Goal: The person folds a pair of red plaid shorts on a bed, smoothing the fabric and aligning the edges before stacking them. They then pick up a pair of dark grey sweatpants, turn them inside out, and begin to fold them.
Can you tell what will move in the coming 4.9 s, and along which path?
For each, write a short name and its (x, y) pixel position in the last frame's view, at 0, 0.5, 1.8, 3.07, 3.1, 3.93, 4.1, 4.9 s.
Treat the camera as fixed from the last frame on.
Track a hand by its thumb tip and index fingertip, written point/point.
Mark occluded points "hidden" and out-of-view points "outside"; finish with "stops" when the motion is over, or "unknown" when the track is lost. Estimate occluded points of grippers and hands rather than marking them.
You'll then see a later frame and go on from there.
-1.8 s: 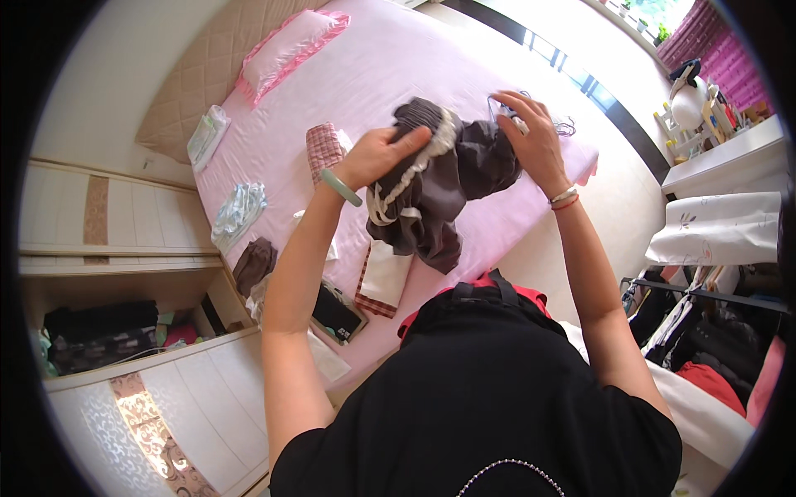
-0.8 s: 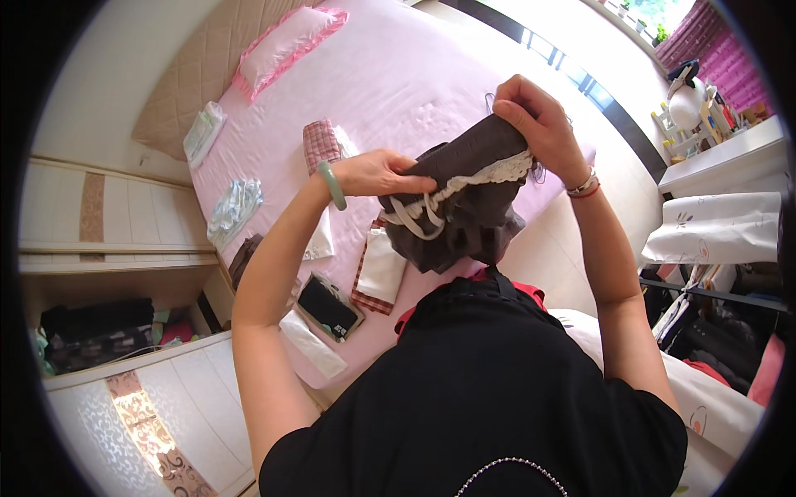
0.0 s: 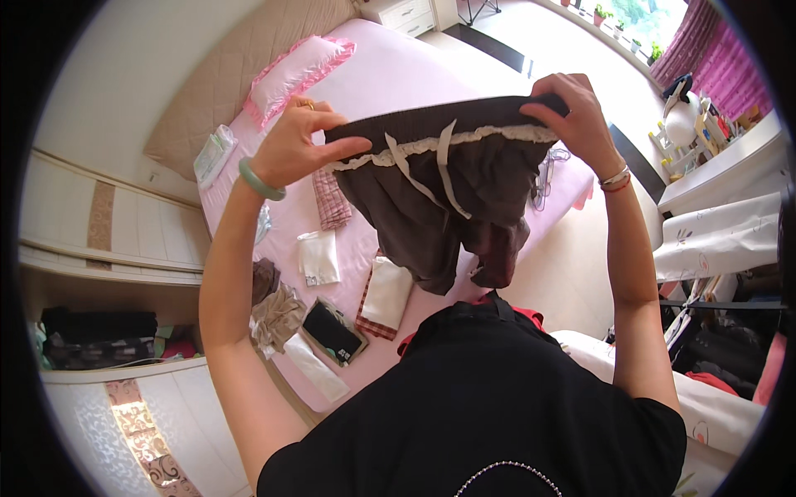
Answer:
dark grey drawstring sweatpants: (445, 184) (420, 128) (385, 37) (395, 120) (396, 119) (389, 152) (396, 148) (401, 171)
left hand: (367, 147)/(350, 142) (297, 57)/(277, 43) unknown
right hand: (530, 103)/(541, 91) (553, 32)/(557, 19) unknown

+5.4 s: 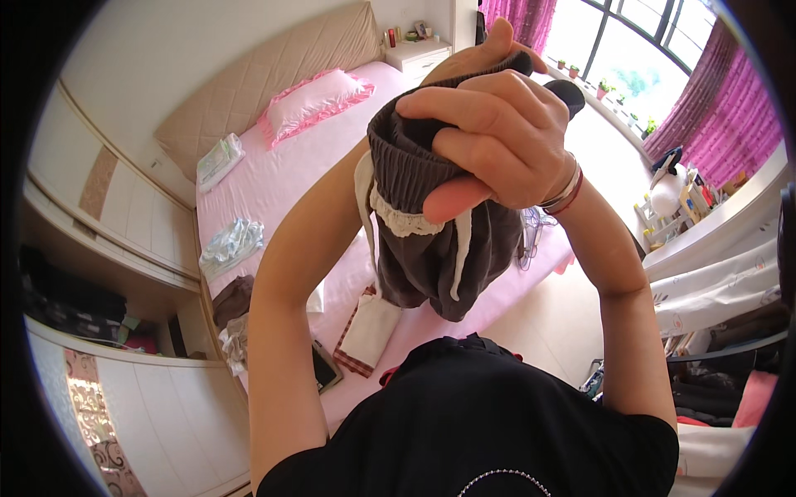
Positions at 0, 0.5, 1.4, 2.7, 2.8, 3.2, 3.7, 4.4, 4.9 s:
dark grey drawstring sweatpants: (445, 217) (454, 212) (468, 178) (494, 185) (495, 183) (526, 187) (524, 197) (539, 180) (555, 198)
left hand: (491, 77)/(510, 83) (503, 46)/(528, 60) (471, 17)/(472, 0) (425, 111)/(430, 119) (415, 154)/(420, 169) (439, 222)/(448, 226) (448, 247)/(467, 255) (511, 195)/(496, 166) (485, 265)/(499, 269)
right hand: (422, 208)/(456, 135) (402, 174)/(426, 77) outside (521, 36)/(533, 21) (549, 27)/(552, 15) (624, 42)/(630, 8) (623, 28)/(645, 6) (615, 78)/(631, 59) (680, 22)/(694, 13)

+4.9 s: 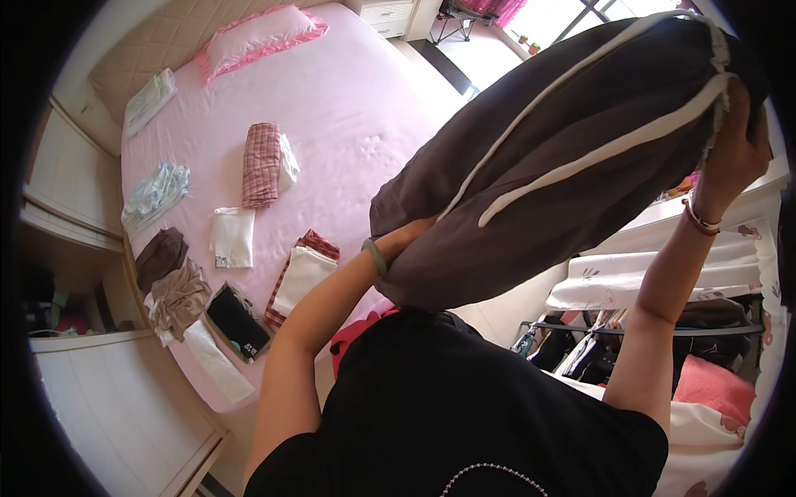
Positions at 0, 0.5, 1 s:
dark grey drawstring sweatpants: (553, 168) (559, 188) (478, 162)
left hand: (448, 222)/(459, 227) (446, 266)/(462, 248) (331, 104)/(345, 104)
right hand: (729, 76)/(737, 73) (726, 97)/(737, 75) (657, 113)/(663, 106)

